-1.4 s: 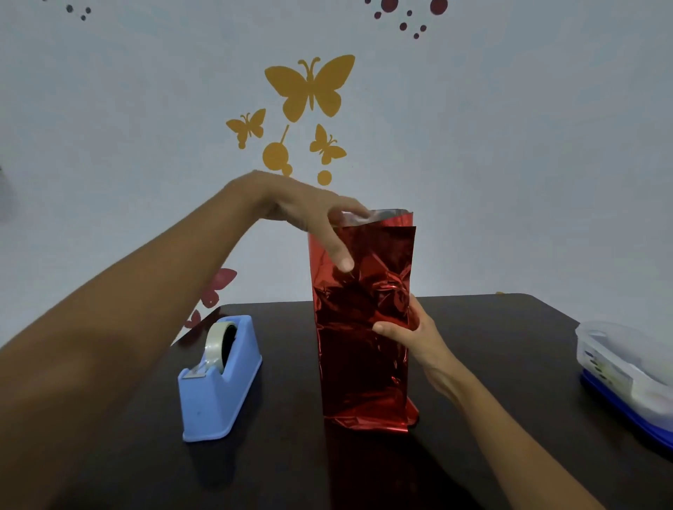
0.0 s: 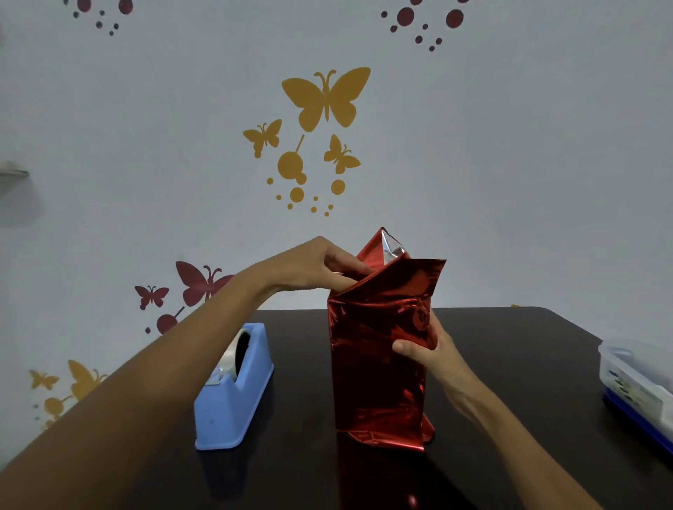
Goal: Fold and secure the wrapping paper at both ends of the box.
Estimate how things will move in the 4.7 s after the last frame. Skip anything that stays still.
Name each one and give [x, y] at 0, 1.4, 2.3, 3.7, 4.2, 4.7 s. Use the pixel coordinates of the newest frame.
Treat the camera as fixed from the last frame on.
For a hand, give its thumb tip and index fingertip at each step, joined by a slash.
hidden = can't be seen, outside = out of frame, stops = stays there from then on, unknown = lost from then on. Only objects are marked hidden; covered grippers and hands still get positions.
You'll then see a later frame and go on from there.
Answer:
left hand: [356, 283]/[372, 271] [362, 295]/[370, 260] [360, 290]/[370, 263] [227, 367]/[225, 369] [227, 383]/[224, 388] [242, 382]/[243, 373]
right hand: [399, 351]/[398, 297] [366, 218]/[364, 204] [377, 292]/[362, 272] [384, 295]/[367, 272] unknown

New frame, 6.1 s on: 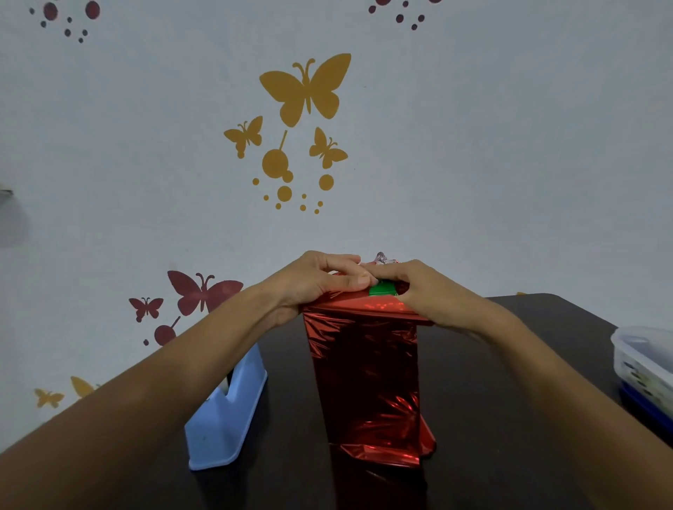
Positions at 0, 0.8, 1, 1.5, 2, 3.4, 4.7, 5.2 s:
left hand: [372, 285]/[378, 281] [377, 289]/[351, 248] [382, 283]/[349, 257] [378, 257]/[358, 259] [347, 374]/[340, 313] [348, 370]/[336, 307] stops
right hand: [370, 297]/[343, 275] [369, 302]/[378, 225] [361, 300]/[388, 216] [356, 303]/[381, 231] [405, 251]/[384, 258] [382, 269]/[379, 251] [376, 202]/[374, 201] [393, 265]/[397, 247]

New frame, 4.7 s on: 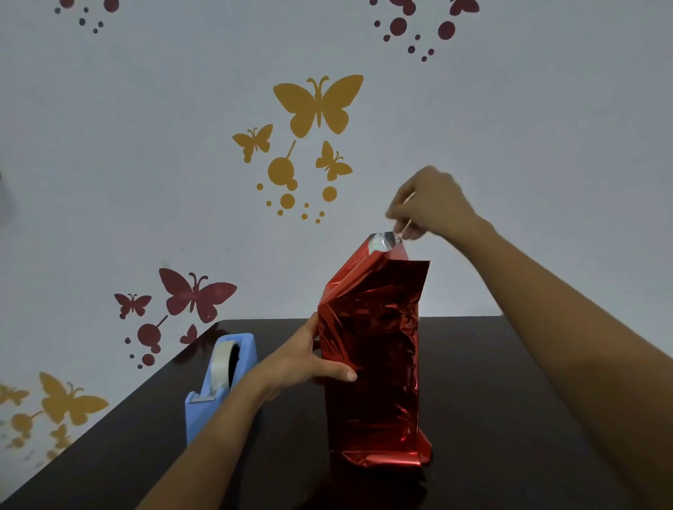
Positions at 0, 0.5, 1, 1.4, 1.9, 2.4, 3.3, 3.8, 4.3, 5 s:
left hand: [356, 375]/[343, 313] [358, 376]/[343, 314] [354, 376]/[343, 313] [355, 382]/[345, 315] [386, 291]/[383, 282] [361, 335]/[375, 305] [347, 293]/[350, 292] [346, 271]/[349, 292] [370, 305]/[358, 304] [357, 306]/[355, 308]
right hand: [392, 219]/[390, 217] [406, 279]/[409, 262] [400, 290]/[389, 289] [395, 285]/[392, 288] [386, 287]/[381, 296] [360, 290]/[356, 288] [391, 289]/[376, 311] [353, 291]/[347, 282] [347, 325]/[354, 278] [355, 307]/[355, 272]

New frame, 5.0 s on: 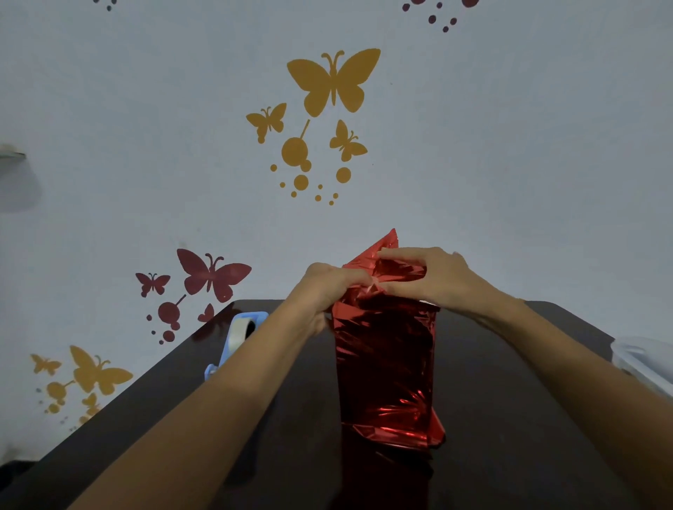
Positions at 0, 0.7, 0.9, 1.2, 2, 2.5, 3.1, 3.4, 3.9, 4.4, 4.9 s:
blue tape dispenser: [236, 347] [236, 347] [236, 347] [236, 347] [236, 347] [252, 374] [257, 378] [260, 381] [282, 363] stops
left hand: [371, 285]/[369, 287] [375, 273]/[365, 286] [375, 283]/[369, 285] [379, 280]/[370, 284] [233, 377]/[221, 399] [237, 366]/[227, 367] [241, 356]/[241, 359] [245, 375]/[245, 375] [258, 381]/[257, 384] [396, 249]/[385, 252] [384, 266]/[378, 262]
right hand: [369, 284]/[369, 252] [409, 280]/[369, 261] [366, 290]/[363, 263] [358, 301]/[362, 260] [362, 298]/[367, 257] [364, 296]/[368, 256] [369, 303]/[364, 261] [369, 301]/[364, 261] [366, 301]/[368, 257] [362, 300]/[365, 266] [363, 299]/[374, 236]

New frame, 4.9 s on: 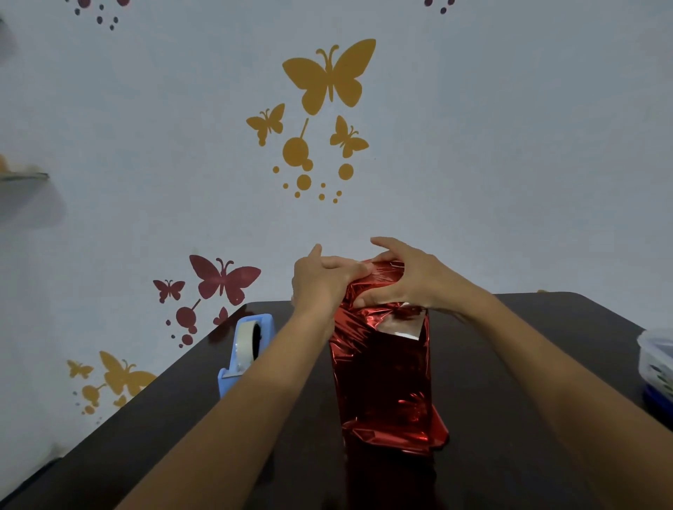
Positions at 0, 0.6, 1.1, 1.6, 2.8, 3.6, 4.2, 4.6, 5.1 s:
left hand: [376, 264]/[368, 260] [362, 257]/[338, 262] [340, 263]/[346, 238] [361, 195]/[358, 188] [382, 224]/[383, 218] [374, 235]/[391, 227] [379, 236]/[381, 239] [375, 230]/[375, 241] [377, 245]/[378, 258]
right hand: [351, 300]/[365, 234] [354, 298]/[366, 231] [475, 267]/[439, 229] [380, 326]/[417, 241] [409, 251]/[424, 244] [389, 254]/[387, 256] [393, 258]/[391, 278] [378, 285]/[411, 223] [380, 302]/[413, 226]

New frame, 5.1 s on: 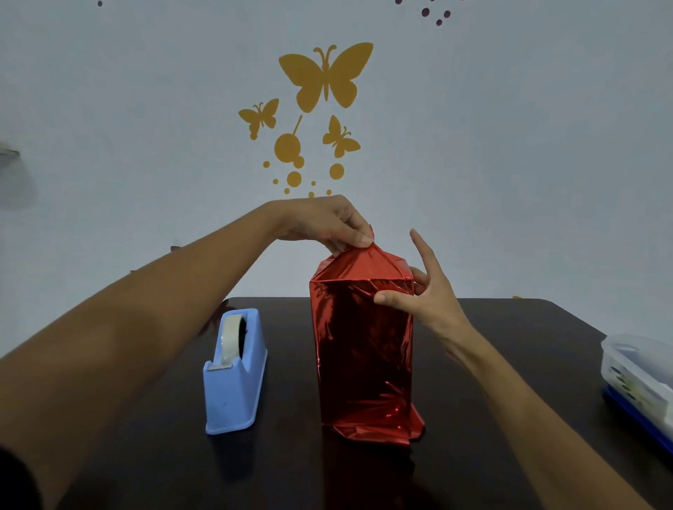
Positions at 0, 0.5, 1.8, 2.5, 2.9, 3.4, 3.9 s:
left hand: [370, 243]/[370, 256] [370, 239]/[368, 252] [359, 230]/[364, 233] [358, 231]/[361, 237] [358, 229]/[361, 238] [364, 248]/[363, 257] [367, 261]/[366, 244]
right hand: [371, 299]/[406, 228] [372, 292]/[399, 230] [386, 248]/[378, 252] [376, 251]/[373, 268] [359, 287]/[411, 228] [368, 300]/[419, 226] [368, 300]/[423, 228]

